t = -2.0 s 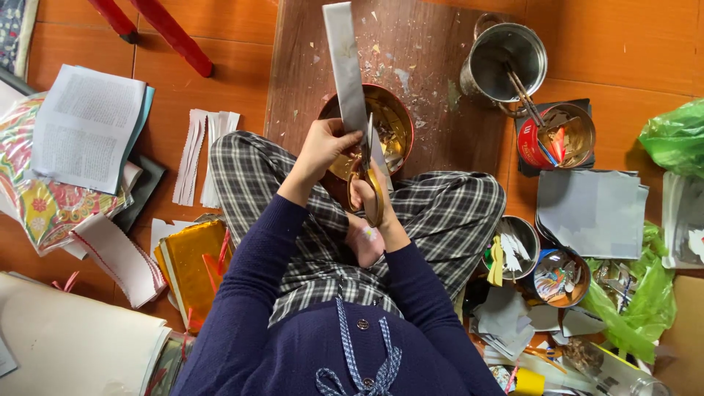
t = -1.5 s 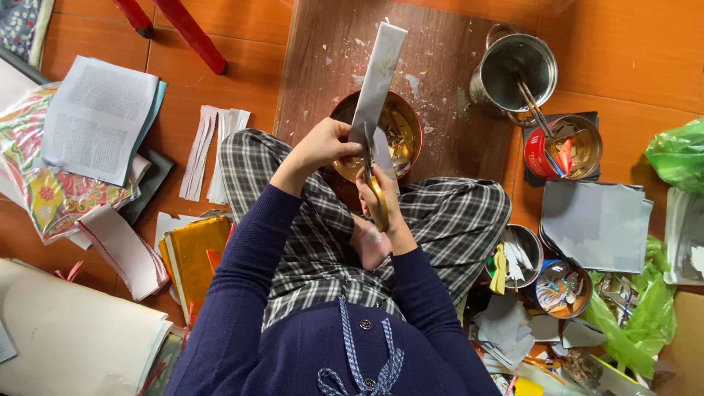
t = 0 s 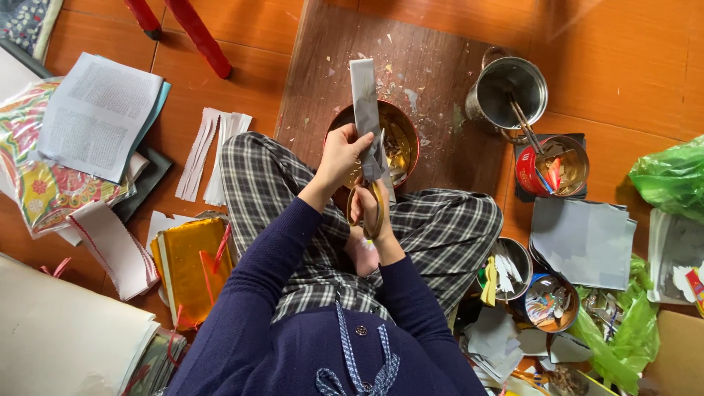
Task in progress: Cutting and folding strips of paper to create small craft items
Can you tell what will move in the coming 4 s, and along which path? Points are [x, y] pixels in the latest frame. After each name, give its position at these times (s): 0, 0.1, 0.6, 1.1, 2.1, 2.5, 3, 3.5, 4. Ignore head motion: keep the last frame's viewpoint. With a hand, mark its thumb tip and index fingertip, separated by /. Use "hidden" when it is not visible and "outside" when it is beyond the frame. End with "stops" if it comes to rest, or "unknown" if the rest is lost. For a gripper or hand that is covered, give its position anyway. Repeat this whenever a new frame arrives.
folded gray paper strip: [366, 119] [371, 122] [374, 132] [372, 145] [377, 153] [349, 139] [354, 156] [366, 169] [362, 172]
left hand: [377, 135]/[373, 137] [379, 141]/[374, 139] [374, 153]/[370, 153] [368, 166]/[365, 163] [377, 146]/[372, 152] [355, 133]/[348, 137] [362, 150]/[356, 154] [365, 140]/[359, 146] [354, 127]/[351, 140]
right hand: [357, 186]/[356, 182] [356, 186]/[355, 181] [356, 183]/[353, 177] [364, 184]/[361, 184] [365, 164]/[357, 185] [356, 184]/[352, 174] [356, 190]/[354, 186] [348, 194]/[352, 183] [356, 173]/[354, 187]

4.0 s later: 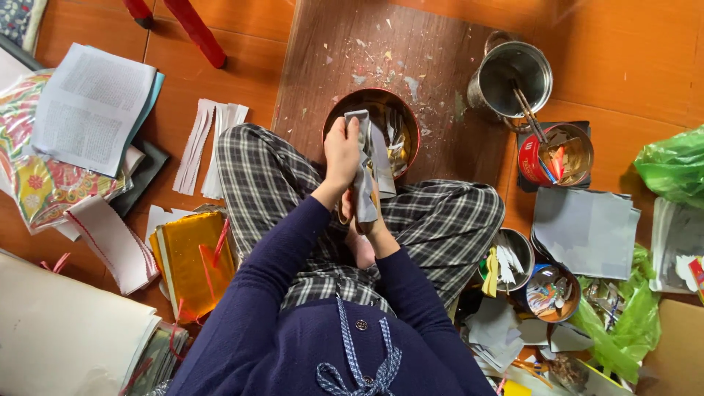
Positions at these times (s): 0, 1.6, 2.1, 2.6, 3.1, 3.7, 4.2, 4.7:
gold-handled scissors: [371, 181] [374, 178] [370, 176] [370, 175] [376, 170] [366, 177] [393, 170] [363, 175]
folded gray paper strip: [362, 165] [367, 184] [361, 182] [355, 137] [343, 154] [331, 147] [365, 139] [350, 151]
left hand: [353, 119]/[351, 132] [375, 145]/[367, 147] [371, 139]/[365, 139] [361, 144]/[360, 140] [348, 105]/[349, 104] [304, 107]/[294, 97] [351, 147]/[350, 143] [360, 141]/[354, 136]
right hand: [356, 165]/[355, 180] [376, 170]/[357, 172] [355, 173]/[359, 155] [357, 175]/[358, 170] [366, 169]/[365, 161] [348, 177]/[366, 161] [373, 166]/[385, 157] [350, 176]/[352, 164]

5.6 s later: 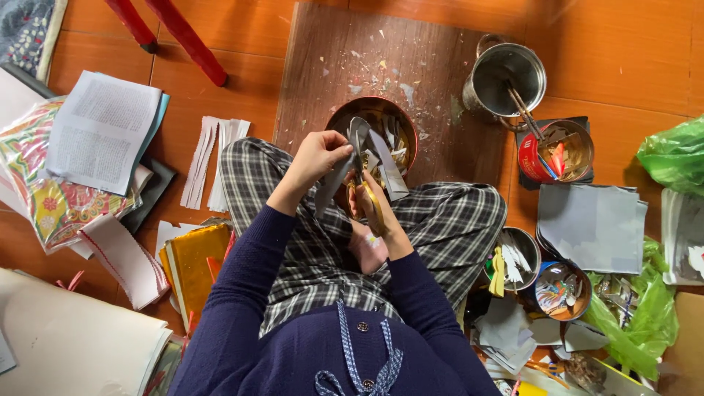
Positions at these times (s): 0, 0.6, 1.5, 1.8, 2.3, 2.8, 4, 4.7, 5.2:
gold-handled scissors: [363, 181] [378, 171] [385, 169] [416, 169] [420, 167] [360, 179] [369, 180] [373, 177] [373, 192]
folded gray paper strip: [340, 167] [353, 158] [334, 196] [366, 173] [367, 153] [382, 133] [377, 154] [382, 152] [373, 124]
left hand: [352, 153]/[350, 150] [358, 146]/[357, 143] [362, 195]/[365, 186] [349, 186]/[345, 191] [335, 137]/[334, 127] [345, 122]/[346, 113] [362, 143]/[358, 142] [363, 148]/[362, 144] [347, 119]/[352, 109]
right hand: [356, 184]/[345, 183] [364, 177]/[363, 173] [368, 175]/[383, 155] [393, 168]/[409, 157] [395, 165]/[414, 155] [346, 180]/[345, 175] [356, 180]/[353, 178] [358, 181]/[359, 175] [361, 200]/[370, 184]

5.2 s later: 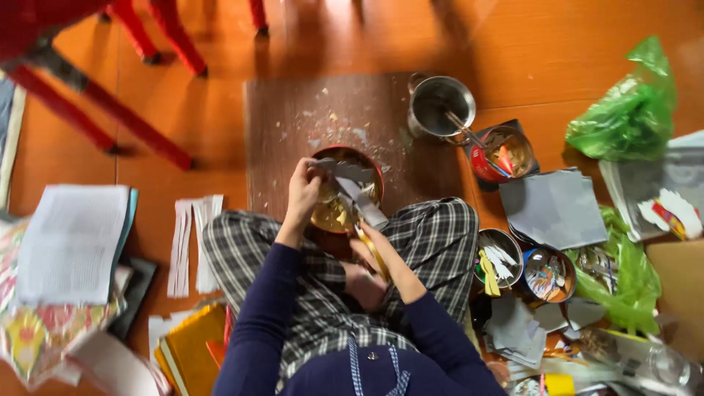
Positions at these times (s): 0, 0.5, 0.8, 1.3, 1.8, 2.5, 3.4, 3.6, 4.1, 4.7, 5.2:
gold-handled scissors: [361, 232] [402, 194] [363, 198] [372, 207] [367, 210] [516, 266] [408, 218] [382, 201] [349, 209] [344, 228] [337, 218]
folded gray paper strip: [344, 172] [332, 195] [344, 206] [353, 212] [339, 203] [485, 223] [494, 273] stops
folded gray paper strip: [361, 200] [361, 200] [361, 200] [361, 200] [361, 200] [361, 200] [361, 200] [361, 200] [335, 176] [289, 177] [290, 192]
left hand: [320, 173]/[322, 163] [310, 167]/[310, 170] [330, 177]/[329, 179] [345, 196]/[350, 190] [347, 189]/[341, 186] [331, 187]/[335, 186] [330, 195]/[332, 196] [339, 204]/[339, 207] [348, 207]/[344, 214] [315, 182]/[314, 180] [329, 184]/[322, 184]
right hand: [351, 242]/[356, 225] [384, 195]/[387, 189] [340, 205]/[341, 199] [350, 215]/[351, 202] [363, 222]/[367, 202] [503, 254]/[511, 243] [403, 223]/[414, 208] [373, 210]/[388, 197] [345, 216]/[335, 211] [341, 217]/[339, 224] [315, 214]/[331, 206]

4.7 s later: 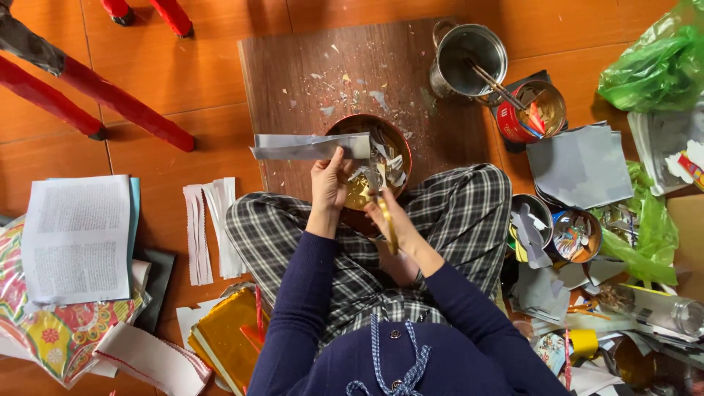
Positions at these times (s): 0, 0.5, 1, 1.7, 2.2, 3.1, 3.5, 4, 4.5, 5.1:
folded gray paper strip: [311, 146] [318, 164] [314, 157] [339, 108] [370, 112] [357, 141] [364, 141] [369, 151] [371, 158] [370, 160]
left hand: [342, 150]/[340, 148] [363, 153]/[353, 154] [368, 153]/[354, 155] [366, 157]/[353, 148] [366, 166]/[356, 144] [369, 158]/[368, 162] [368, 156]/[365, 159] [370, 168]/[368, 168] [377, 169]/[371, 174] [372, 162]/[371, 168]
right hand: [379, 189]/[374, 195] [353, 188]/[363, 176] [359, 192]/[358, 177] [364, 198]/[359, 191] [368, 198]/[364, 192] [364, 201]/[363, 207] [369, 220]/[361, 203] [371, 205]/[367, 192] [376, 189]/[371, 192] [370, 198]/[371, 193]

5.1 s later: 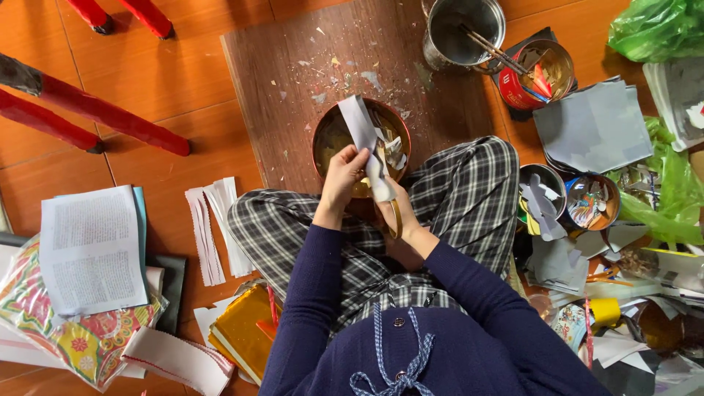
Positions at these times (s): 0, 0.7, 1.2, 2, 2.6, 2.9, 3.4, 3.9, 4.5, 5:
gold-handled scissors: [389, 196] [385, 182] [387, 191] [379, 193] [376, 187] [377, 180] [383, 182] [382, 181] [393, 177] [386, 147]
folded gray paper strip: [366, 146] [371, 157] [368, 164] [362, 175] [362, 164] [367, 160] [364, 185] [373, 188] [346, 185] [367, 183]
left hand: [368, 148]/[368, 154] [364, 149]/[367, 158] [360, 145]/[357, 152] [350, 137]/[353, 146] [351, 138]/[354, 152] [355, 139]/[357, 154] [365, 145]/[363, 149] [373, 149]/[370, 152] [363, 151]/[363, 148] [371, 152]/[368, 149]
right hand: [368, 186]/[369, 181] [373, 190]/[370, 184] [367, 208]/[365, 181] [370, 199]/[361, 184] [366, 195]/[360, 178] [365, 192]/[359, 184] [371, 189]/[369, 186] [367, 183]/[365, 169] [384, 186]/[383, 180] [366, 165]/[372, 147]

